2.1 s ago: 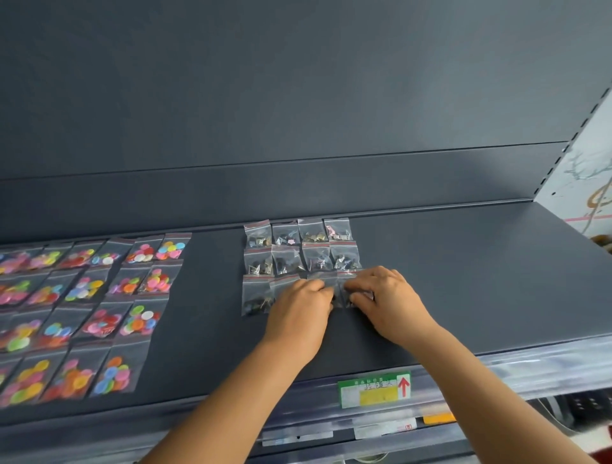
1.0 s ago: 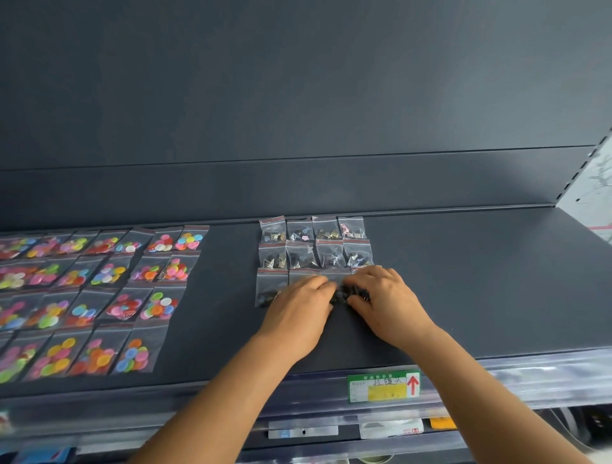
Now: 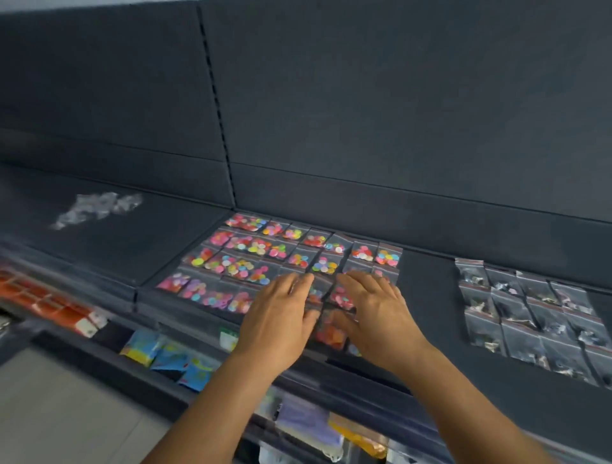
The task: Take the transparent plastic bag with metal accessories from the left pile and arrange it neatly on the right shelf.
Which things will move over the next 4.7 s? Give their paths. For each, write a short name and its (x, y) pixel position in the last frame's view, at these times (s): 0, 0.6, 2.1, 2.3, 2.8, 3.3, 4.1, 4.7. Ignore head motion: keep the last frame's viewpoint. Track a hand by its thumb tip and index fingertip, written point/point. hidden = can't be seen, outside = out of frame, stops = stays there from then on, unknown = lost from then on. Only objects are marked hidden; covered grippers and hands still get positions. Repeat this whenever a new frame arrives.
small zip bag of metal accessories: hidden hidden (58, 210) (49, 200) (107, 196) (193, 227) (417, 324) (493, 319)
small zip bag of dark metal accessories: hidden hidden (74, 204) (63, 188) (92, 194) (192, 250) (433, 346) (531, 338)
left hand: (318, 302)/(311, 261) (104, 272)/(102, 239) (64, 217)/(56, 212) (63, 206)/(57, 195) (115, 196)/(121, 188) (204, 236)/(208, 236) (440, 323)/(440, 327) (494, 305)/(496, 320)
right hand: (329, 308)/(335, 265) (118, 273)/(137, 241) (84, 214)/(85, 212) (82, 200)/(75, 197) (112, 200)/(109, 207) (219, 239)/(209, 250) (439, 328)/(426, 332) (547, 335)/(538, 339)

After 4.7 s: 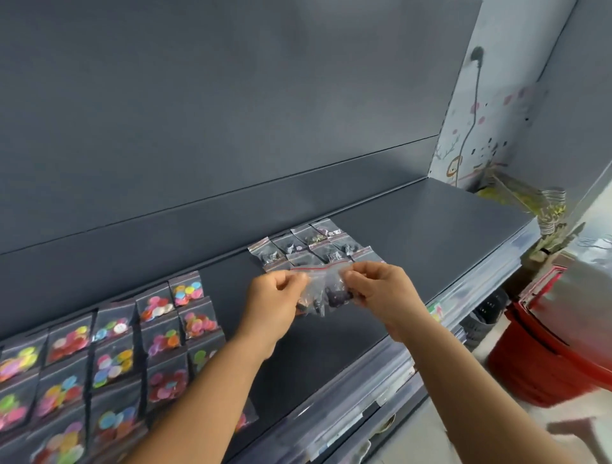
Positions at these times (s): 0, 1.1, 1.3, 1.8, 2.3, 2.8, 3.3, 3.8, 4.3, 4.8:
small zip bag of metal accessories: (310, 290) (332, 328) (335, 327) (330, 329) stops
small zip bag of dark metal accessories: (338, 285) (355, 318) stops
left hand: (302, 276)/(310, 287) (331, 328)/(328, 325) (336, 323)/(332, 314) (327, 325)/(304, 294) outside/(58, 431) unknown
right hand: (341, 273)/(339, 280) (357, 324)/(350, 323) (358, 318)/(350, 317) (341, 325)/(325, 290) outside/(118, 388) unknown

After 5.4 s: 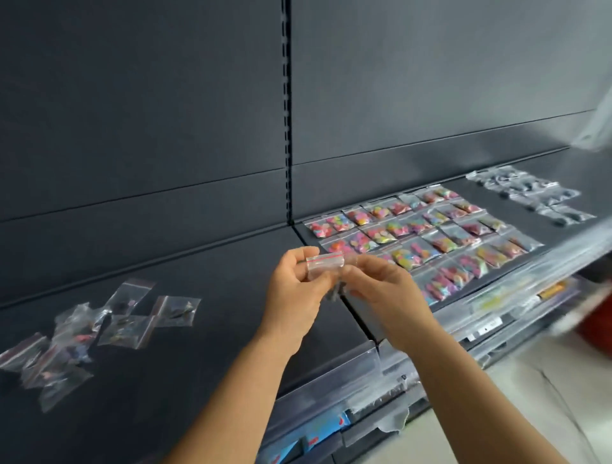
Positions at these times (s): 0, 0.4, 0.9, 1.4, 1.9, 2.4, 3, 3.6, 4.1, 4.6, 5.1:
small zip bag of metal clips: (323, 268) (487, 268) outside outside (598, 195) (596, 204) (586, 204) stops
zip bag of metal and yellow clips: (341, 277) (515, 271) outside outside outside (603, 200) (599, 203) stops
left hand: (336, 269)/(324, 250) (496, 259)/(502, 263) outside outside (590, 182)/(595, 186) (585, 191)/(590, 194) (597, 203)/(585, 203) (601, 203)/(584, 195) (580, 214)/(557, 193) (529, 305)/(493, 283) (425, 463)/(369, 453)
right hand: (338, 267)/(332, 269) (514, 254)/(516, 252) outside outside outside (601, 193)/(604, 194) (602, 206)/(596, 207) (596, 202)/(583, 201) (577, 217)/(554, 193) (530, 295)/(495, 262) (434, 428)/(381, 382)

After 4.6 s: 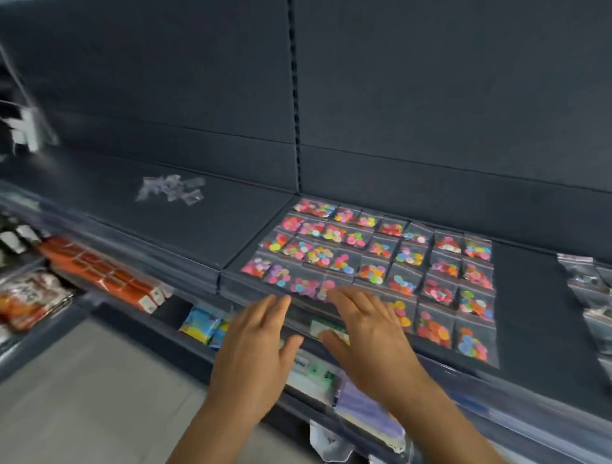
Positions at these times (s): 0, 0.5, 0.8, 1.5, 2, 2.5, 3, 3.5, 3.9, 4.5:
small zip bag of metal accessories: hidden (175, 192) (175, 192) (175, 192) (179, 202) (174, 188) (222, 206) (345, 289) (534, 392) outside
small zip bag of metal accessories: (192, 197) (192, 197) (192, 197) (192, 197) (193, 201) (193, 187) (224, 203) (357, 296) (567, 409) outside
left hand: (301, 326)/(286, 281) (131, 290)/(121, 259) (114, 239)/(102, 214) (158, 205)/(176, 184) (175, 201)/(180, 187) (177, 197)/(178, 189) (229, 209)/(228, 209) (348, 302)/(347, 299) (520, 370)/(525, 378) outside
right hand: (317, 326)/(324, 280) (148, 285)/(158, 249) (126, 238)/(135, 211) (192, 196)/(189, 190) (190, 202)/(200, 201) (194, 191)/(196, 191) (226, 207)/(226, 210) (376, 290)/(361, 289) (581, 390)/(561, 387) outside

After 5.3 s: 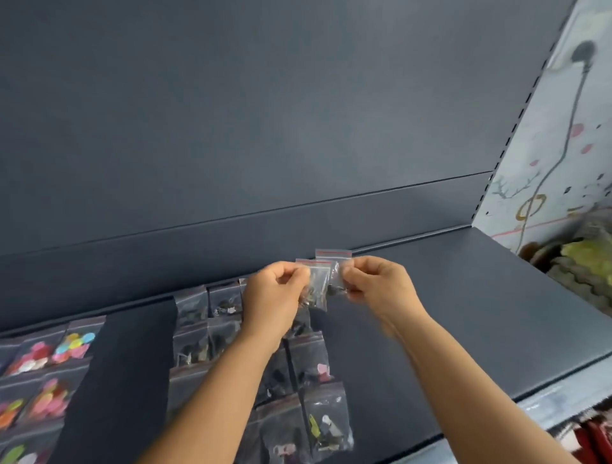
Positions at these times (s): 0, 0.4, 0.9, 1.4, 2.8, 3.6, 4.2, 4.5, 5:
small zip bag of metal accessories: (313, 283) (326, 277) (323, 275) (314, 275) stops
small zip bag of metal accessories: (335, 270) (348, 269) (346, 271) (338, 273) stops
left hand: (305, 272)/(311, 280) (315, 267)/(321, 278) (330, 282)/(330, 277) (320, 280)/(319, 281) (72, 445)/(22, 396) unknown
right hand: (341, 270)/(339, 274) (359, 265)/(356, 261) (353, 274)/(341, 271) (339, 277)/(336, 285) (90, 433)/(97, 356) unknown

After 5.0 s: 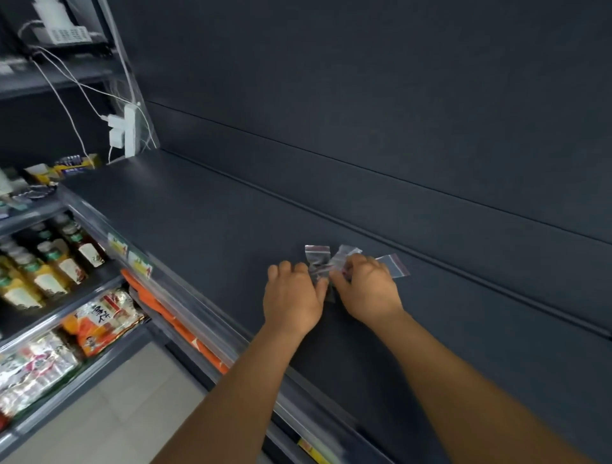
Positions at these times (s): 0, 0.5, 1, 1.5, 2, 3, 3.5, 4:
small zip bag of metal accessories: (327, 285) (330, 276) (447, 300) outside hidden hidden hidden hidden
small zip bag of metal accessories: (337, 272) (353, 263) (472, 299) outside hidden hidden hidden hidden
left hand: (323, 273)/(304, 270) (335, 273)/(324, 253) (458, 291)/(456, 290) outside unknown
right hand: (333, 270)/(347, 268) (364, 265)/(363, 272) (488, 297)/(478, 303) outside unknown

